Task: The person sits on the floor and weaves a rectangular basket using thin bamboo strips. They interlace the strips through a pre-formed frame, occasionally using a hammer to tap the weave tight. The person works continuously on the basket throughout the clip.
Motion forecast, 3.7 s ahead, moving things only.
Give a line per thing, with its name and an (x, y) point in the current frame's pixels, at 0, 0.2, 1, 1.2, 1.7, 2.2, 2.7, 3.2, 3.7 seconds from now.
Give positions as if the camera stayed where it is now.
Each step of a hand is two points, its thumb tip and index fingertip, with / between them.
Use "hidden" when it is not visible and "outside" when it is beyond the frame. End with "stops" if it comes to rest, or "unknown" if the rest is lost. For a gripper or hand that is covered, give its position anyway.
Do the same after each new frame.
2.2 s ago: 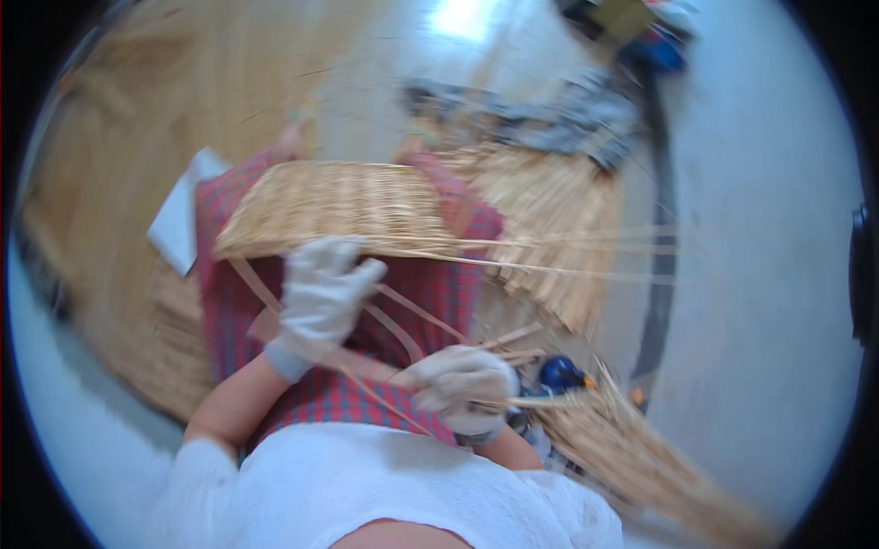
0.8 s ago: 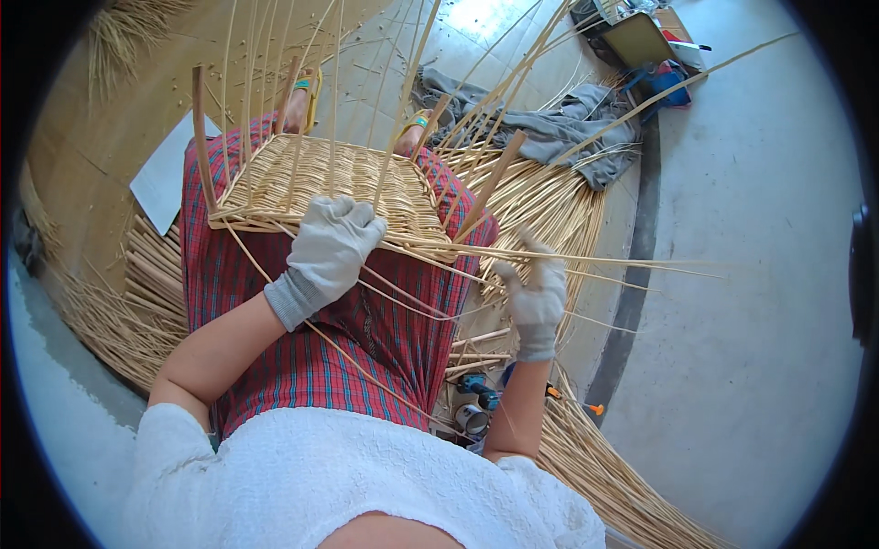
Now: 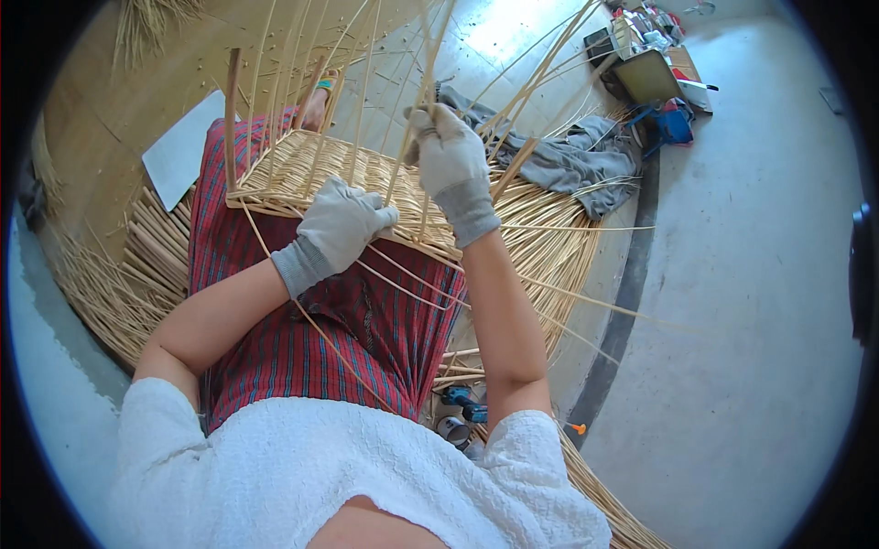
rectangular woven basket with upright stakes: (350, 181) (344, 185) (364, 191) (363, 198) (341, 184) (335, 168) (341, 168) (361, 164) (368, 165)
left hand: (380, 228)/(391, 220) (396, 200)/(443, 204) (378, 175)/(439, 167) (386, 174)/(436, 164) (408, 239)/(435, 209) (393, 206)/(412, 194) (431, 213)/(432, 195) (452, 205)/(449, 208) (433, 239)/(446, 216)
right hand: (419, 117)/(415, 121) (440, 133)/(435, 129) (406, 243)/(431, 229) (411, 247)/(426, 228) (499, 200)/(532, 167) (442, 159)/(460, 148) (444, 235)/(463, 221) (458, 241)/(451, 229) (473, 236)/(493, 176)

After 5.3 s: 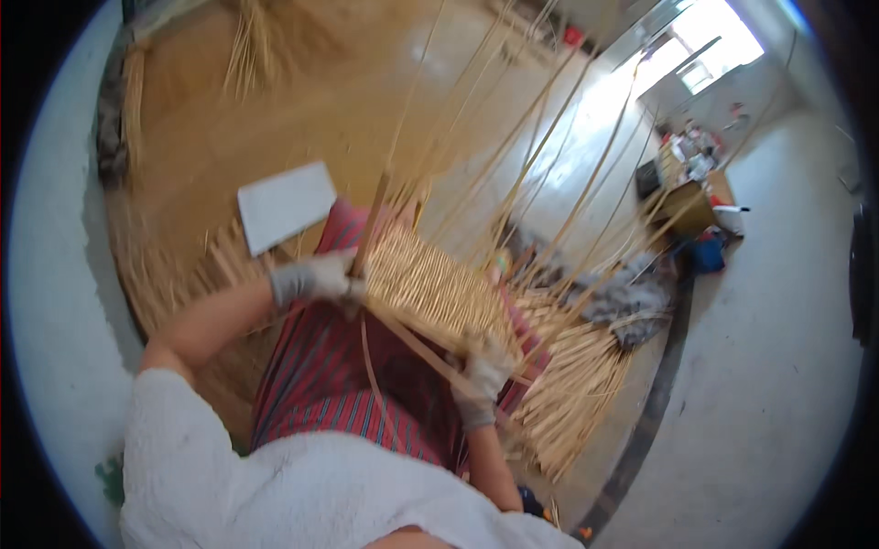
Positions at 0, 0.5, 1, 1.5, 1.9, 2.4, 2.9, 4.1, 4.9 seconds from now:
rectangular woven basket with upright stakes: (433, 291) (430, 290) (422, 285) (440, 292) (432, 294) (426, 289) (413, 294) stops
left hand: (367, 296)/(365, 285) (370, 291)/(364, 281) (373, 289)/(374, 282) (373, 295)/(375, 285) (376, 291)/(373, 286) (394, 293)/(364, 279) (387, 278)/(361, 273) (386, 281)/(357, 274) (373, 318)/(353, 264)
right hand: (453, 356)/(469, 332) (455, 320)/(475, 300) (420, 302)/(433, 271) (379, 282)/(390, 286) (420, 367)/(429, 366) (481, 321)/(487, 317) (397, 230)/(409, 168) (426, 249)/(412, 258) (414, 275)/(415, 276)

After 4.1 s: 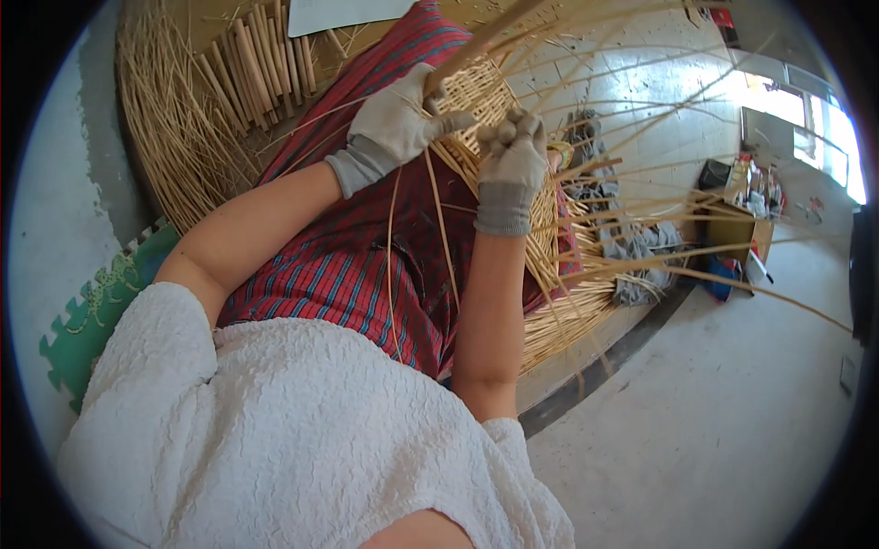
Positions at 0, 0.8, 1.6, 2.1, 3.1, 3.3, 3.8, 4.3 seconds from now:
left hand: (473, 125)/(433, 99) (436, 162)/(442, 86) (468, 164)/(502, 157) (483, 189)/(515, 176) (486, 205)/(531, 186) (484, 202)/(535, 181) (510, 223)/(532, 220) (500, 226)/(516, 219)
right hand: (536, 113)/(513, 114) (510, 135)/(504, 134) (597, 144)/(631, 116) (574, 231)/(593, 209) (607, 228)/(627, 217) (601, 158)/(638, 147) (576, 189)/(561, 179) (528, 250)/(539, 232)

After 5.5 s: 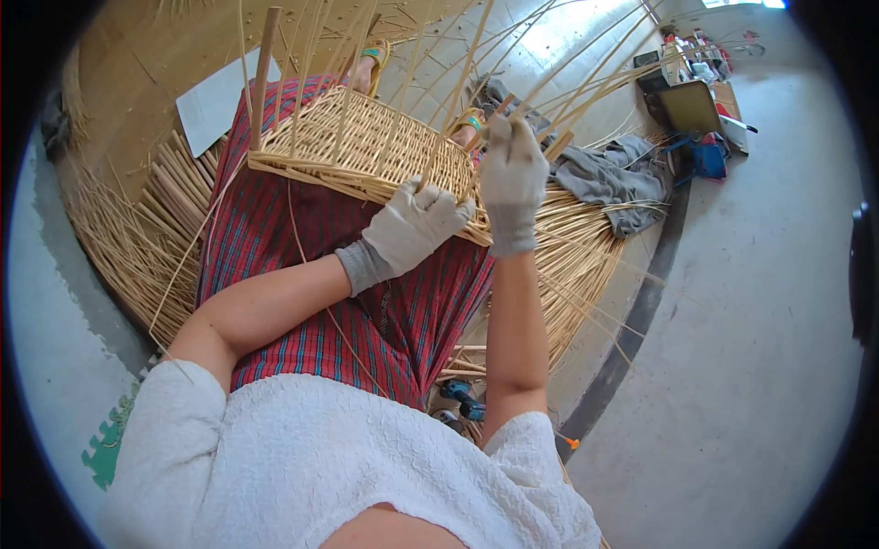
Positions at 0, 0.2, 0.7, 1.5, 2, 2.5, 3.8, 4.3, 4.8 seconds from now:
rectangular woven basket with upright stakes: (371, 151) (363, 152) (371, 154) (369, 149) (389, 146) (397, 143) (382, 158) (388, 166) (382, 170)
left hand: (438, 226)/(471, 205) (436, 222)/(454, 204) (439, 223)/(445, 211) (435, 204)/(446, 185) (459, 229)/(468, 196) (460, 229)/(472, 209) (283, 165)/(289, 147) (316, 170)/(321, 158) (306, 171)/(311, 165)
right hand: (498, 126)/(497, 130) (469, 104)/(472, 112) (491, 220)/(487, 220) (452, 238)/(479, 202) (479, 241)/(476, 214) (465, 196)/(517, 120) (374, 219)/(398, 201) outside (476, 260)/(446, 260)

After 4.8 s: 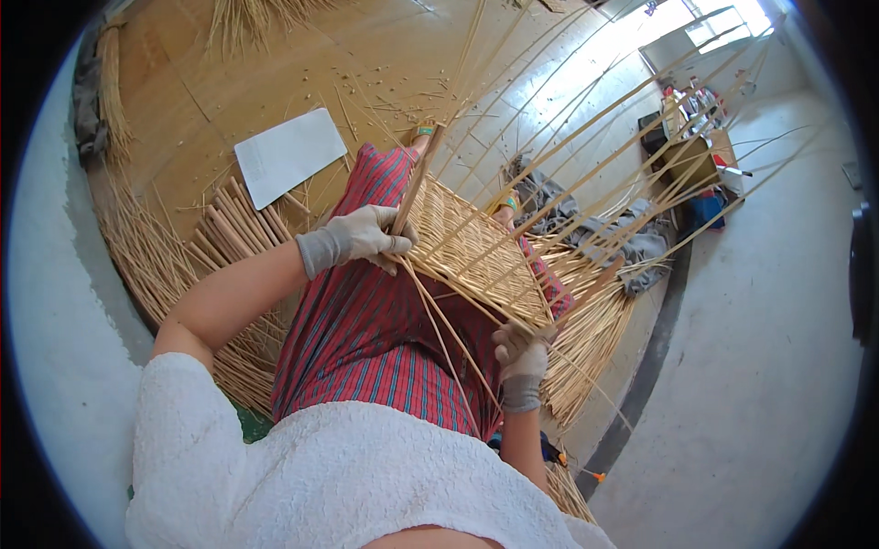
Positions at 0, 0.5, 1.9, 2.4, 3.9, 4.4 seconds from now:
rectangular woven basket with upright stakes: (474, 254) (472, 249) (465, 251) (473, 256) (463, 257) (454, 250)
left hand: (409, 248)/(410, 243) (409, 245)/(408, 238) (433, 246)/(407, 241) (434, 246)/(404, 242) (430, 264)/(448, 222) (436, 270)/(449, 256)
right hand: (538, 325)/(512, 325) (480, 242)/(499, 213) (433, 313)/(429, 277) (444, 353)/(445, 337) (514, 239)/(517, 218) (454, 265)/(462, 247)

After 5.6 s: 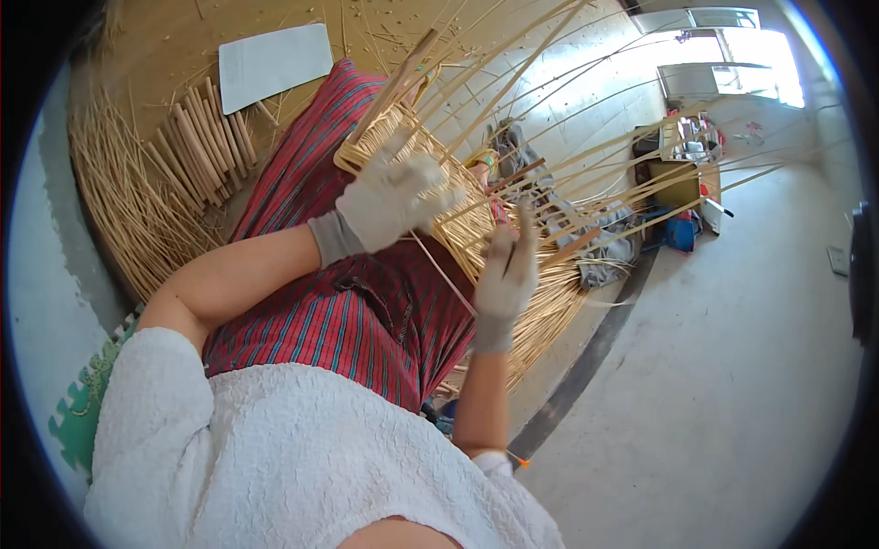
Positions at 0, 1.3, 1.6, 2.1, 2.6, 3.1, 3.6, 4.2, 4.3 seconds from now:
left hand: (428, 220)/(460, 188) (427, 233)/(460, 220) (445, 250)/(460, 240) (439, 249)/(474, 228) (468, 261)/(486, 251) (457, 263)/(477, 253) (456, 264)/(483, 251) (463, 250)/(500, 233) (463, 260)/(491, 242)
right hand: (490, 236)/(495, 223) (509, 251)/(541, 231) (507, 159)/(501, 154) (545, 194)/(582, 170) (537, 191)/(533, 185) (497, 309)/(493, 303) (526, 323)/(536, 314) (534, 213)/(567, 189) (501, 233)/(517, 214)

